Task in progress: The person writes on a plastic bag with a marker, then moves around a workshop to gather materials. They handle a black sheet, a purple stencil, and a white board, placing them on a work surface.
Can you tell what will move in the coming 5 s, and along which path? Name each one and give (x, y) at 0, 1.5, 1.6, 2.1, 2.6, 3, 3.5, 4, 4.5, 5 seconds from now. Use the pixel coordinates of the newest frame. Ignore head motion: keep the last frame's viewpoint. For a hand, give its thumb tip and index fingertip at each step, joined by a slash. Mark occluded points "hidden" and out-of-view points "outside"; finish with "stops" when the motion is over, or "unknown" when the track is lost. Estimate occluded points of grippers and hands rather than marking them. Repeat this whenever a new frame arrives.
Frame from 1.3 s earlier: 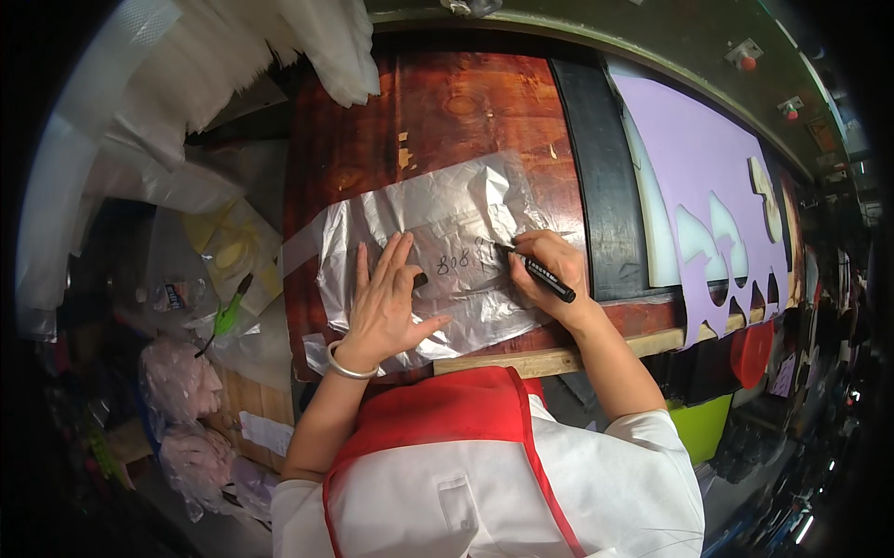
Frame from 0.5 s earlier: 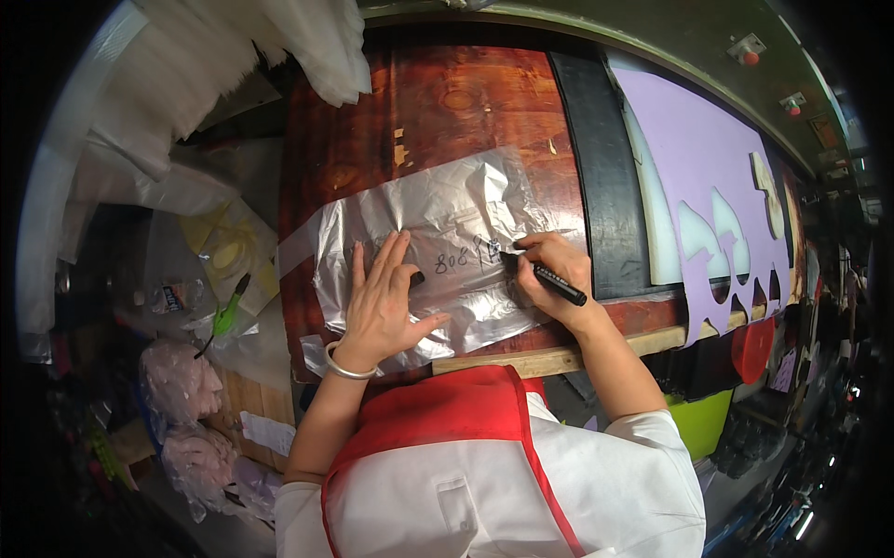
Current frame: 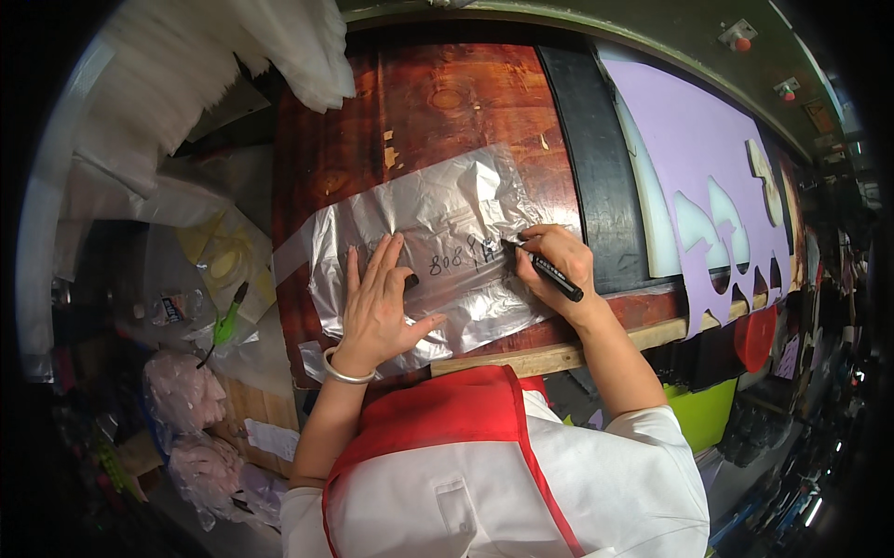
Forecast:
black marker: (546, 269) (559, 272) (570, 269) (540, 304) (572, 227) (569, 236) (538, 259) (548, 274) (540, 318) (505, 302)
black marker cap: (411, 282) (410, 281) (411, 281) (402, 270) hidden hidden hidden hidden (431, 326) (432, 327)
clear plastic bag with writing: (425, 259) (425, 259) (427, 259) (420, 262) (395, 254) (394, 259) (379, 275) (390, 276) (413, 263) (414, 261)
left hand: (435, 316)/(408, 278) (434, 315)/(407, 277) (435, 315)/(408, 277) (405, 280)/(397, 264) (453, 293)/(431, 281) (463, 299)/(437, 276) (472, 317)/(457, 304) (439, 324)/(421, 317) (432, 335)/(427, 318) (441, 333)/(422, 321)
right hand: (521, 254)/(530, 247) (536, 252)/(544, 255) (548, 246)/(554, 250) (518, 291)/(517, 300) (556, 238)/(555, 217) (556, 230)/(547, 217) (541, 240)/(520, 249) (532, 268)/(531, 269) (510, 301)/(507, 305) (478, 296)/(482, 289)

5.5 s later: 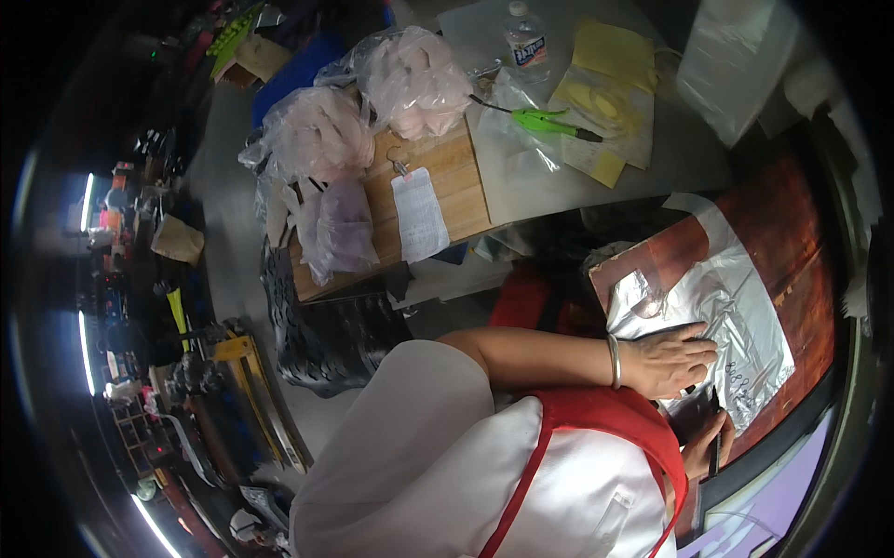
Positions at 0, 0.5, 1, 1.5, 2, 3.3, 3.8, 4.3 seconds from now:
black marker: (714, 439) (719, 433) (714, 435) (716, 443) (699, 438) (699, 435) (698, 442) (690, 454)
clear plastic bag with writing: (719, 328) (717, 326) (719, 330) (722, 335) (719, 344) (720, 347) stops
left hand: (677, 397)/(695, 372) (684, 397)/(699, 375) (684, 395)/(703, 373) (680, 399)/(700, 372) (669, 388)/(681, 371) stops
right hand: (722, 415)/(720, 413) (728, 413)/(725, 413) (720, 412)/(720, 411) (725, 421)/(723, 417) (704, 412)/(704, 415) (706, 411)/(708, 417) (707, 418)/(708, 424) (696, 427)/(701, 430)

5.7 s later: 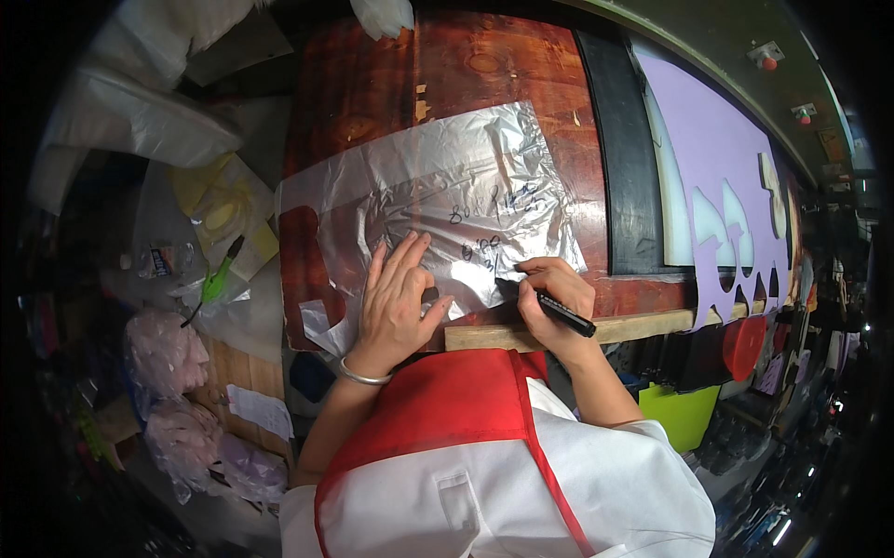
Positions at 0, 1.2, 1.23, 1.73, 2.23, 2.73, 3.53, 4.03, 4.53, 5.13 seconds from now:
black marker: (550, 306) (556, 298) (556, 297) (585, 272) (568, 265) (576, 262) (587, 275) (576, 292) (579, 298) (572, 293)
clear plastic bag with writing: (440, 216) (440, 217) (440, 217) (435, 216) (437, 218) (440, 220) (458, 197) (459, 197) (439, 219) (440, 218)
right hand: (521, 282)/(528, 280) (531, 274)/(537, 277) (532, 274)/(538, 277) (556, 248)/(561, 246) (542, 244)/(550, 242) (555, 242)/(560, 239) (606, 222)/(601, 225) (604, 235)/(594, 236) (556, 276)/(558, 276) (551, 268)/(559, 264)

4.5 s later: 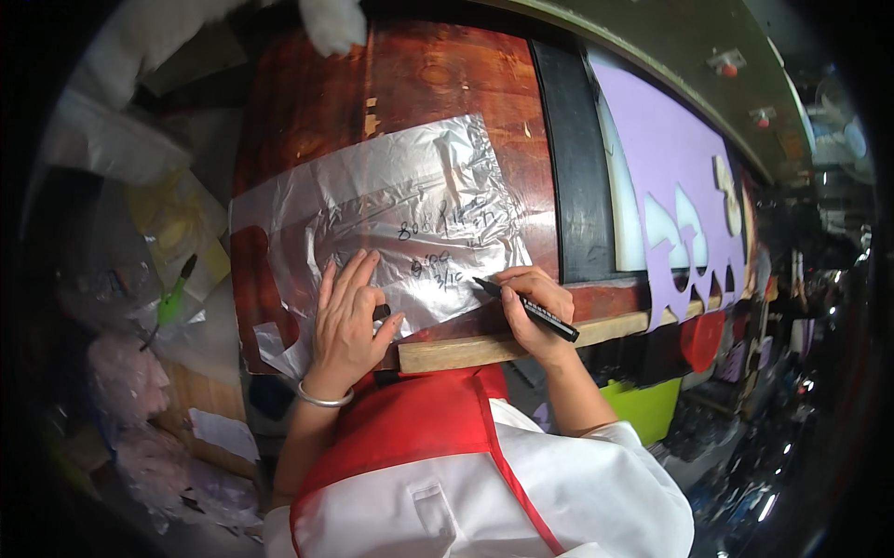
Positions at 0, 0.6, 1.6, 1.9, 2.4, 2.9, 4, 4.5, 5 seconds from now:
black marker: (531, 308) (516, 305) (576, 298) (506, 345) (491, 312) (407, 367) (172, 400) stops
black marker cap: (381, 312) (371, 316) (341, 313) (386, 337) (380, 344) (317, 424) hidden hidden hidden
clear plastic bag with writing: (388, 234) (389, 233) (392, 236) (385, 239) (385, 239) (385, 239) (254, 293) (225, 387) (217, 425)
left hand: (394, 313)/(378, 302) (389, 314)/(372, 305) (364, 310)/(355, 305) (398, 337)/(384, 313) (399, 354)/(376, 323) (332, 426)/(334, 415) (207, 418)/(212, 412) (218, 496)/(222, 497) (204, 525)/(201, 523)
right hand: (507, 288)/(509, 288) (502, 280)/(510, 275) (563, 271)/(557, 278) (479, 335)/(481, 337) (435, 326)/(438, 324) (322, 402)/(335, 404) (223, 425)/(226, 421) (169, 389)/(170, 393) (201, 465)/(167, 469)

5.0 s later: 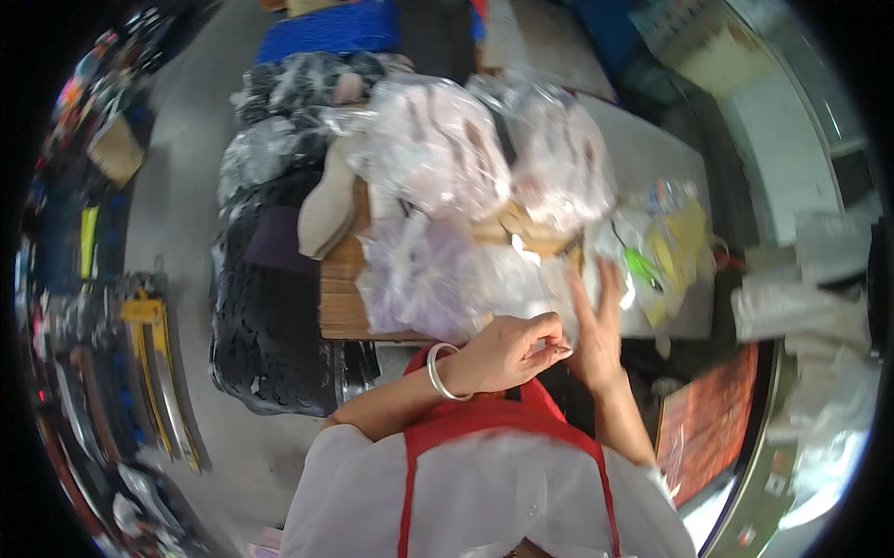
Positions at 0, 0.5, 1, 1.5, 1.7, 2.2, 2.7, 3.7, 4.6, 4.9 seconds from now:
clear plastic bag with writing: (524, 290) (518, 330) (558, 306) (532, 285) (540, 282) (572, 303) (573, 303) (586, 283) (594, 278) (602, 277)
bag of purple cut pieces: (416, 276) (416, 276) (425, 277) (461, 334) (522, 347) (563, 294) (554, 286) (575, 308) (613, 292) (625, 295)
left hand: (554, 349)/(544, 337) (469, 320)/(479, 303) (446, 287)/(425, 259) (432, 314)/(443, 293) (498, 311)/(516, 308) (566, 292)/(568, 288) (573, 280)/(562, 269) (577, 292)/(582, 290) (614, 257)/(618, 244) (646, 263)/(647, 245)
right hand: (570, 323)/(584, 283) (589, 395)/(595, 392) (645, 343)/(628, 337) (599, 312)/(591, 315) (599, 318)/(590, 322) (625, 343)/(618, 330) (569, 368)/(570, 341) (641, 341)/(636, 326) (585, 314)/(593, 305) (613, 315)/(609, 322)

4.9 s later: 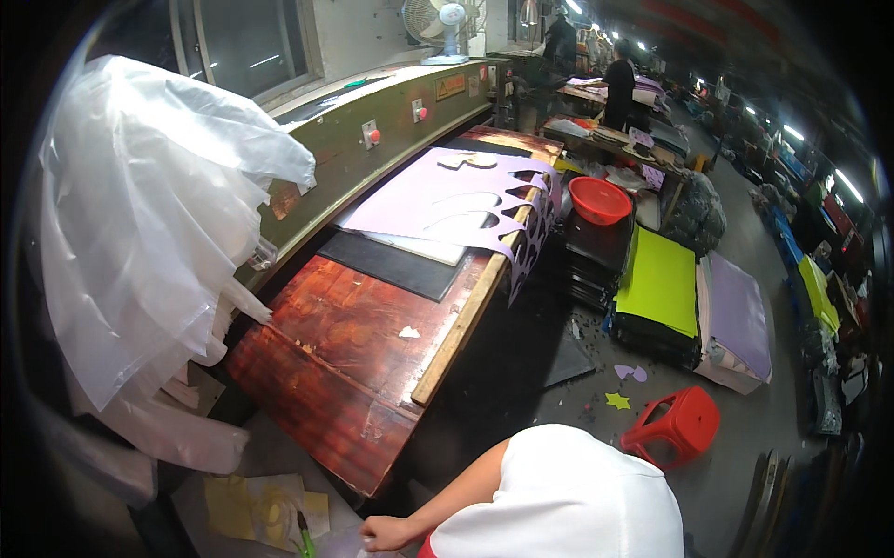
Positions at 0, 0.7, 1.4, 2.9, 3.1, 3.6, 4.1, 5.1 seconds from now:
clear plastic bag with writing: (342, 544) outside outside outside outside outside outside outside
bag of purple cut pieces: (339, 548) outside outside outside outside outside outside outside
right hand: (361, 544)/(367, 538) outside outside outside outside outside outside outside

